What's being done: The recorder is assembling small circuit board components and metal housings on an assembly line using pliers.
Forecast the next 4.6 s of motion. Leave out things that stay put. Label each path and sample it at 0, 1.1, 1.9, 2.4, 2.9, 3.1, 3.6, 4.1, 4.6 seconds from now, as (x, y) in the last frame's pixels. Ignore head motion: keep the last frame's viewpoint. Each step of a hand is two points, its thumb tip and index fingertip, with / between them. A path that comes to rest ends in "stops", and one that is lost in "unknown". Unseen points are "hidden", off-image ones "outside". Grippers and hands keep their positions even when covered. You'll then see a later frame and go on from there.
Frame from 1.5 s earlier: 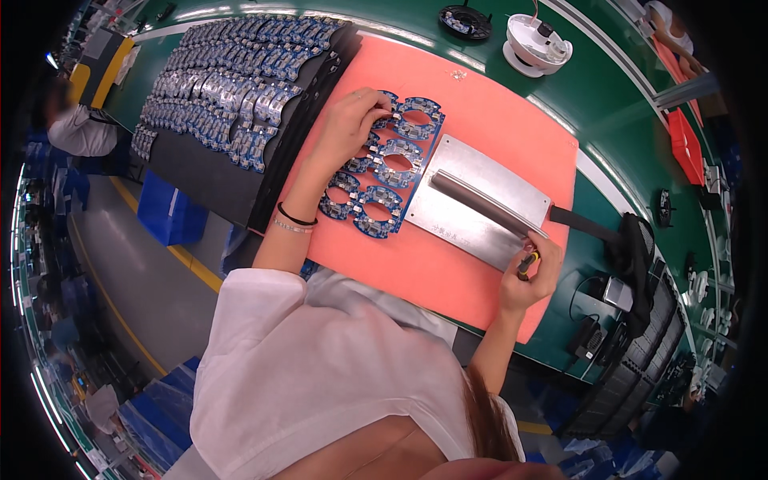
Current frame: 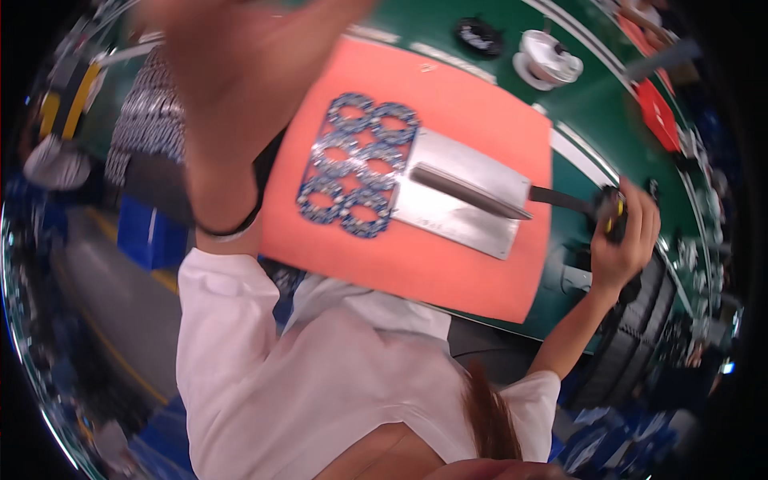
yellow and black cutting pliers: (614, 214) (590, 63) (623, 86) (567, 143) (542, 146) (541, 165) (564, 232) (537, 235) (536, 233)
left hand: outside (574, 47)/(569, 44) (605, 67)/(600, 64) (277, 106)/(253, 111) (145, 276)/(154, 279) (190, 244)/(197, 247) (93, 243)/(82, 229) (373, 123)/(374, 112) (367, 112)/(371, 107)
right hand: (617, 205)/(626, 177) (610, 74)/(603, 55) (637, 96)/(637, 85) (584, 146)/(584, 120) (566, 144)/(561, 112) (566, 164)/(562, 132) (556, 211)/(562, 197) (536, 218)/(543, 204) (530, 218)/(538, 202)

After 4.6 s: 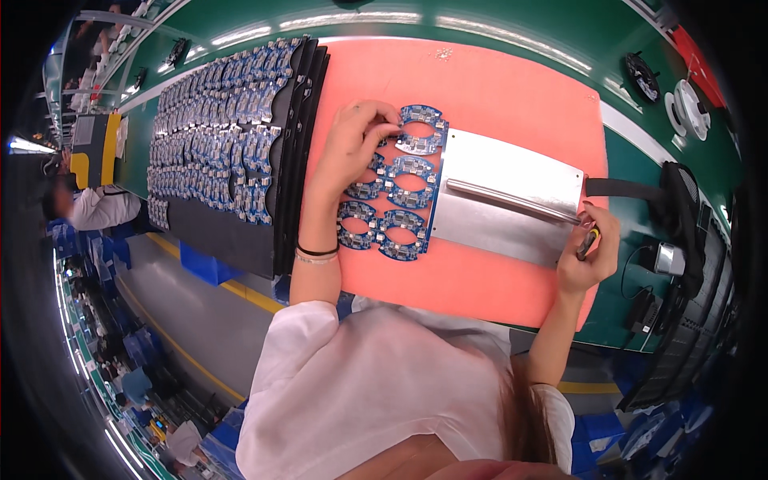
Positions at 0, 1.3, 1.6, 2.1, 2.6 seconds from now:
left hand: (389, 123)/(391, 118) (354, 148)/(356, 140) (360, 130)/(363, 123) (303, 199)/(309, 190) (210, 292)/(210, 282)

